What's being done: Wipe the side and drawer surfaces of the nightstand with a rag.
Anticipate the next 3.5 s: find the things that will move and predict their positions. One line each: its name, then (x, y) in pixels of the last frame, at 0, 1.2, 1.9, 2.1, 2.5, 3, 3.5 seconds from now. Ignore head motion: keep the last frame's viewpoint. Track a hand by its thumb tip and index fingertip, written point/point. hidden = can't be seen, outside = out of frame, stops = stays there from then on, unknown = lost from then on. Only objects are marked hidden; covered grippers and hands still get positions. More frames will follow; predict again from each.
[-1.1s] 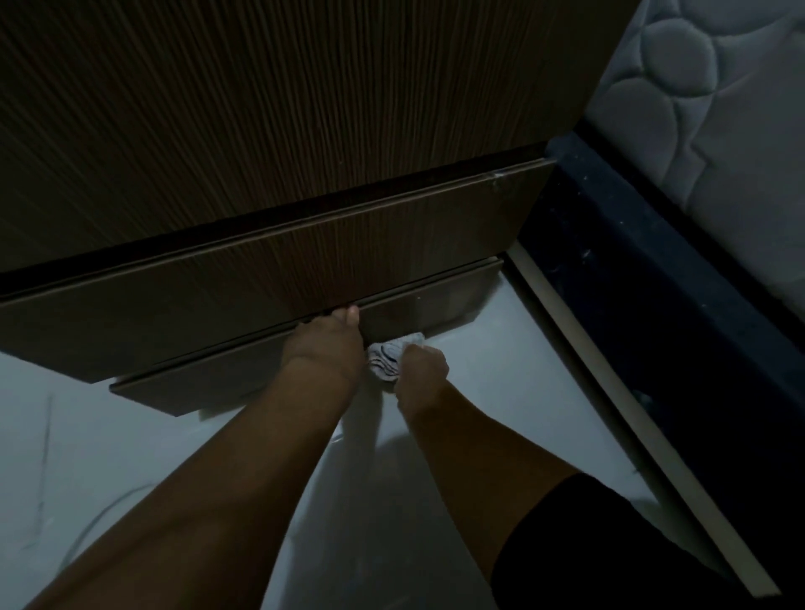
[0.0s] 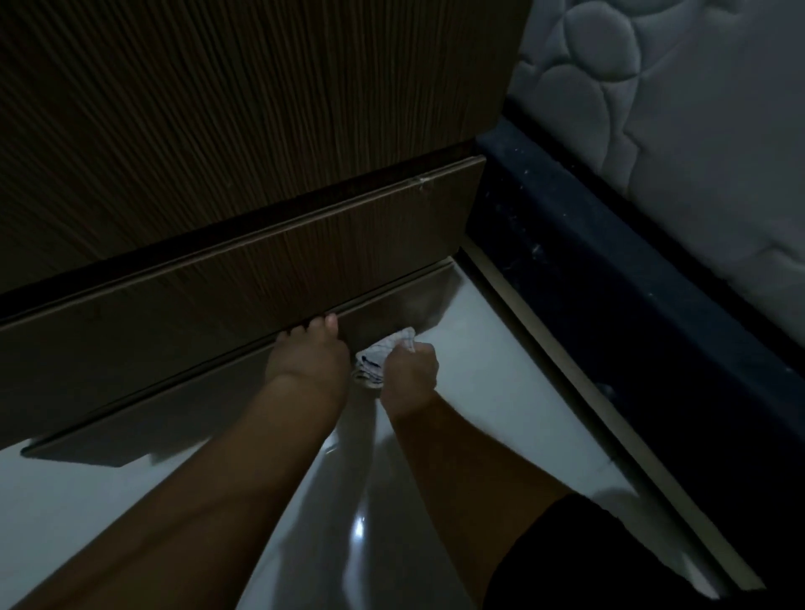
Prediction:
white checkered rag: (380, 357) (408, 377) (282, 339) hidden hidden hidden hidden
left hand: (325, 349)/(329, 302) (356, 333)/(369, 285) (243, 341)/(268, 302) unknown
right hand: (397, 344)/(395, 350) (414, 350)/(416, 355) (225, 278)/(196, 264) unknown

